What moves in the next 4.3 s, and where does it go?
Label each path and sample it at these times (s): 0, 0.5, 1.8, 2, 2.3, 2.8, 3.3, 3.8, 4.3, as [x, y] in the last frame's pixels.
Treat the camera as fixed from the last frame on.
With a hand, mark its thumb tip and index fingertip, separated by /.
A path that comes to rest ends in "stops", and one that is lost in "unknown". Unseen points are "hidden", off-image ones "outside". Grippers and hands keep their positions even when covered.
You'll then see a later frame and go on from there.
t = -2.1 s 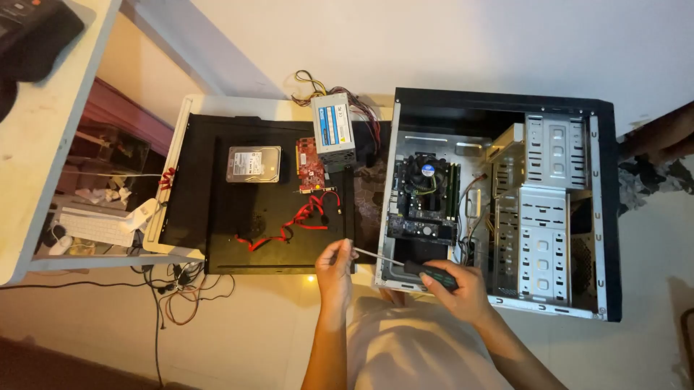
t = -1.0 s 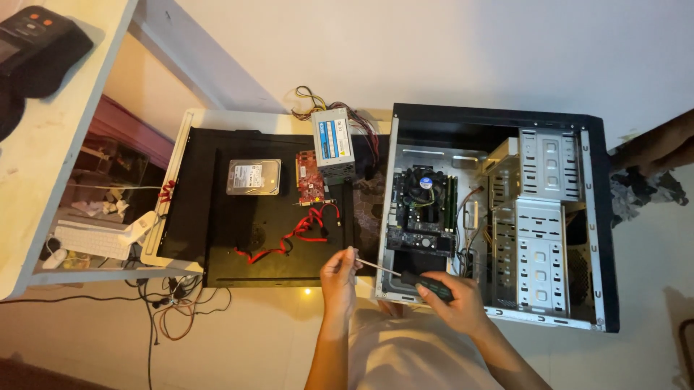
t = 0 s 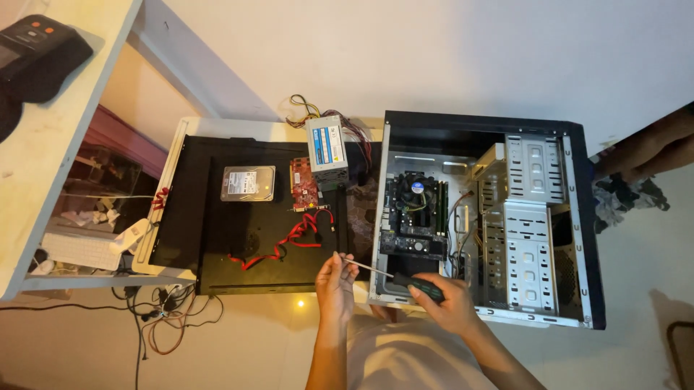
screwdriver with dark green and black handle: [400, 278] [399, 280] [425, 260] [466, 244] [453, 236] [424, 223] stops
left hand: [335, 260]/[343, 257] [333, 255]/[343, 253] [336, 244]/[358, 235] [357, 253]/[360, 240] [351, 240]/[372, 239] [364, 232]/[377, 236] [374, 218]/[376, 233] [358, 229]/[366, 237] [357, 234]/[371, 242]
right hand: [413, 292]/[414, 279] [413, 293]/[413, 283] [449, 267]/[443, 261] [488, 249]/[489, 243] [453, 240]/[461, 232] [415, 229]/[422, 223] [412, 238]/[417, 231] [417, 229]/[423, 226] [416, 231]/[421, 228]

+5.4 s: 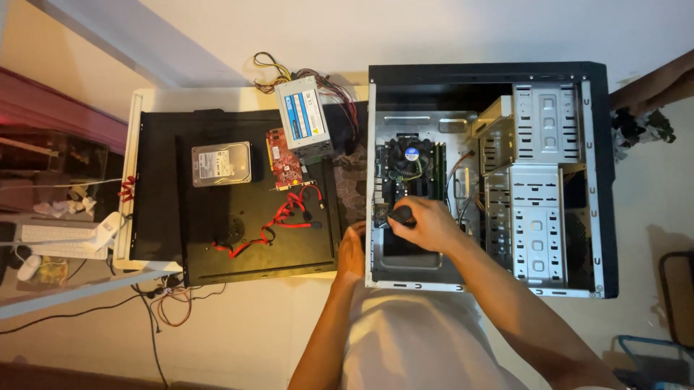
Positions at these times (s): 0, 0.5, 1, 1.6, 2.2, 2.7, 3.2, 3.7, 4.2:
screwdriver with dark green and black handle: [398, 216] [396, 215] [391, 220] [384, 219] [385, 218] [380, 219] [381, 223] [382, 221] [381, 214]
left hand: [347, 228]/[368, 223] [349, 233]/[369, 221] [357, 237]/[372, 230] [356, 238]/[373, 231] [358, 237]/[371, 232] [353, 236]/[364, 233] [299, 271]/[308, 267] [301, 268]/[314, 267] [306, 273]/[331, 277]

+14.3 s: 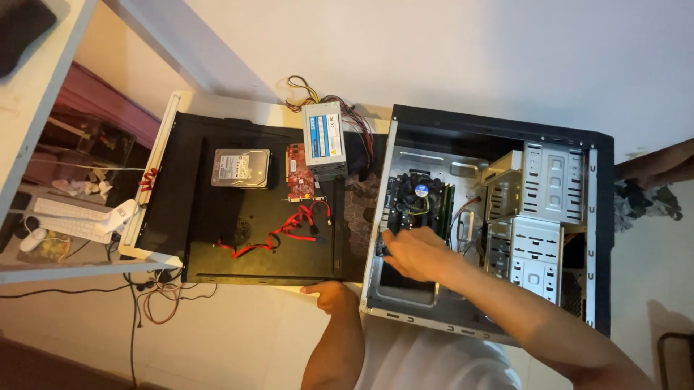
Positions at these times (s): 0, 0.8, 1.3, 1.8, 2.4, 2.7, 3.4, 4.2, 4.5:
screwdriver with dark green and black handle: [386, 250] [379, 255] hidden hidden hidden [389, 246] [395, 242] [396, 253] [399, 244]
right hand: [391, 262]/[393, 241] [391, 263]/[388, 249] [380, 264]/[390, 257] [385, 255]/[391, 242] [391, 260]/[392, 259] [392, 265]/[390, 264] [409, 259]/[403, 248] [400, 265]/[405, 249] [406, 253]/[410, 242]

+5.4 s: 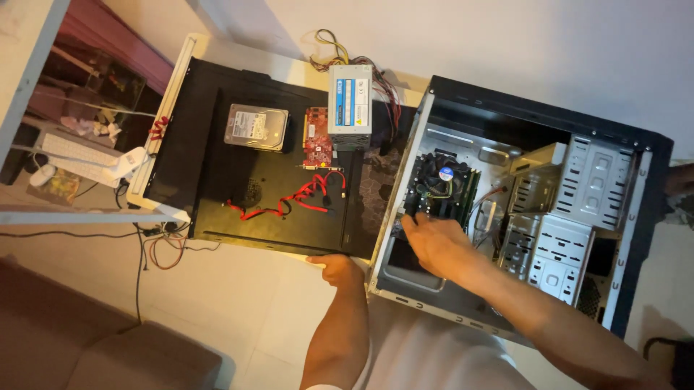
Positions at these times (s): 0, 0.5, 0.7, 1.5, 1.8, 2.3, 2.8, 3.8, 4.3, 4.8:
left hand: [313, 252]/[336, 261] [308, 257]/[329, 267] [307, 256]/[329, 266] [318, 239]/[325, 260] [312, 243]/[321, 263] [312, 243]/[323, 259] [312, 245]/[324, 255] [318, 250]/[328, 252] [356, 259]/[350, 283] [396, 269]/[389, 223]

